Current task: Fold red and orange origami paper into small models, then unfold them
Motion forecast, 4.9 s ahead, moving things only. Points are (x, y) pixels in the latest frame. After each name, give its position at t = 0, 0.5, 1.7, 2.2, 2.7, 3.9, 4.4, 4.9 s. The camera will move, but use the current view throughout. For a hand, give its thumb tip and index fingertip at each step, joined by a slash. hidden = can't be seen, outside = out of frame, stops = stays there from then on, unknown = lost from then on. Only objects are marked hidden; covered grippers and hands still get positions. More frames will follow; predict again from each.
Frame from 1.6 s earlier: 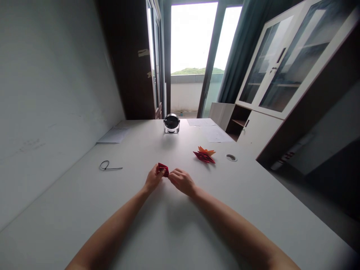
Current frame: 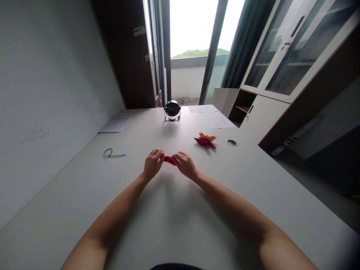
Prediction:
red origami paper: (169, 160) (166, 158) (165, 168) (169, 164) (168, 160) (167, 156) (171, 158) (171, 160)
left hand: (164, 157)/(166, 158) (160, 153)/(160, 157) (156, 148)/(158, 157) (169, 157)/(162, 147) (167, 156)/(163, 149) (157, 152)/(159, 153) stops
right hand: (173, 159)/(172, 161) (171, 163)/(170, 165) (168, 169)/(166, 166) (175, 163)/(172, 162) unknown

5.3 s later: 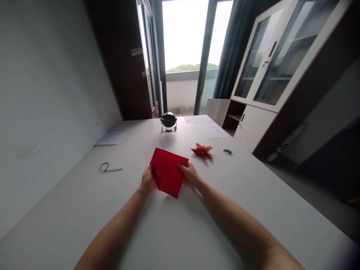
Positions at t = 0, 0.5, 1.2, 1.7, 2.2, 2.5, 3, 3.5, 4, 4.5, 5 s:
red origami paper: (168, 171) (171, 167) (161, 164) (120, 165) stops
red origami paper: (200, 154) (200, 154) (200, 154) (200, 154) (200, 154) (197, 152) (190, 155) (166, 167) (164, 172) (161, 173) (153, 174)
left hand: (154, 164)/(155, 165) (162, 169)/(156, 168) (142, 162)/(142, 163) (105, 167)/(104, 166) (131, 165)/(132, 164) (141, 167)/(143, 166) (157, 172)/(159, 169) (162, 168)/(162, 163) (159, 172)/(161, 171) (156, 169)/(157, 171) (145, 162)/(146, 166)
right hand: (179, 164)/(178, 163) (181, 161)/(181, 163) (182, 161)/(181, 164) (180, 161)/(181, 165) (199, 156)/(199, 154) (202, 157)/(202, 155) (196, 159)/(193, 155) (172, 167)/(171, 169) (170, 173)/(170, 174) (169, 175)/(166, 176) (167, 180)/(162, 181)

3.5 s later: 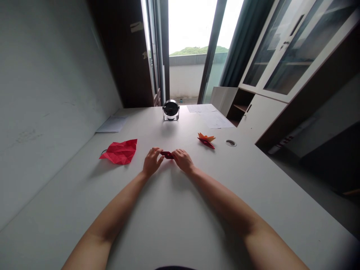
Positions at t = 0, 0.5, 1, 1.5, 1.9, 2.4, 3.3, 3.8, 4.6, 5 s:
red origami paper: (167, 154) (165, 159) (162, 161) (154, 162) (157, 162) (163, 165) (168, 163) stops
left hand: (163, 156)/(164, 151) (160, 159)/(162, 159) (158, 156)/(158, 159) (147, 149)/(147, 153) (145, 149)/(148, 153) (151, 152)/(154, 156) (169, 161)/(166, 153) (163, 156)/(166, 156) (156, 156)/(159, 162) (161, 159)/(161, 167)
right hand: (173, 156)/(172, 157) (172, 161)/(171, 162) (170, 163)/(167, 164) (168, 168)/(163, 168) (166, 169)/(166, 168) (167, 169)/(165, 164) (170, 161)/(172, 162) (170, 158)/(172, 162) (171, 158)/(171, 161) (171, 160)/(168, 158)

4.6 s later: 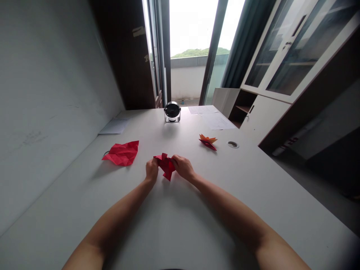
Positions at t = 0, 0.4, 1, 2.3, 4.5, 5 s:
red origami paper: (166, 166) (168, 165) (167, 159) (165, 157) (169, 153) (139, 146)
left hand: (157, 157)/(160, 164) (162, 161)/(162, 169) (159, 157)/(158, 163) (157, 154)/(159, 155) (149, 153)/(149, 156) (122, 150)/(123, 149)
right hand: (172, 160)/(172, 163) (172, 161)/(169, 160) (176, 156)/(174, 158) (177, 158)/(175, 153) (189, 147)/(189, 151) (186, 148)/(186, 151)

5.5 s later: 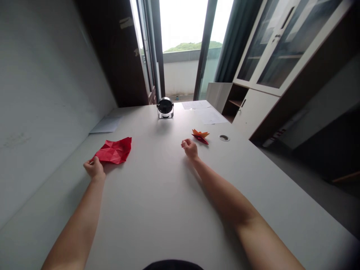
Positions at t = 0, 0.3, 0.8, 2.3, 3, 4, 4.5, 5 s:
red origami paper: (202, 140) (201, 139) (172, 146) (165, 155) (164, 153) (157, 151) (158, 149) (157, 154)
left hand: (98, 157)/(93, 159) (111, 156)/(109, 153) (155, 153)/(157, 152) (158, 156)/(161, 156) (158, 156)/(159, 156) (145, 149)/(145, 150) stops
right hand: (185, 141)/(184, 143) (205, 139)/(207, 138) (181, 146)/(181, 147) (173, 153)/(172, 155) (172, 155)/(169, 153) (175, 150)/(173, 152) (175, 150)/(174, 151) (170, 156)/(170, 157)

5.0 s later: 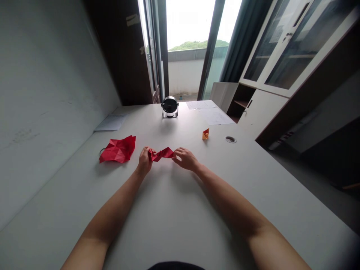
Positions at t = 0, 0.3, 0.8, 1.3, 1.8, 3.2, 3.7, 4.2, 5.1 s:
red origami paper: (161, 154) (163, 160) (165, 164) (167, 158) (166, 159) (168, 161) (165, 153) (169, 155) (168, 153)
left hand: (150, 148)/(150, 150) (156, 150)/(155, 152) (157, 149)/(156, 152) (164, 153)/(159, 145) (163, 152)/(163, 150) (162, 155)/(164, 158) (158, 151)/(161, 154) (155, 149)/(154, 152) (152, 149)/(150, 153)
right hand: (174, 157)/(174, 158) (170, 157)/(169, 157) (167, 162)/(165, 161) (171, 155)/(170, 156) (170, 155)/(169, 156) (171, 158)/(164, 155) (175, 150)/(175, 153) (179, 146)/(179, 149) (184, 146)/(186, 150)

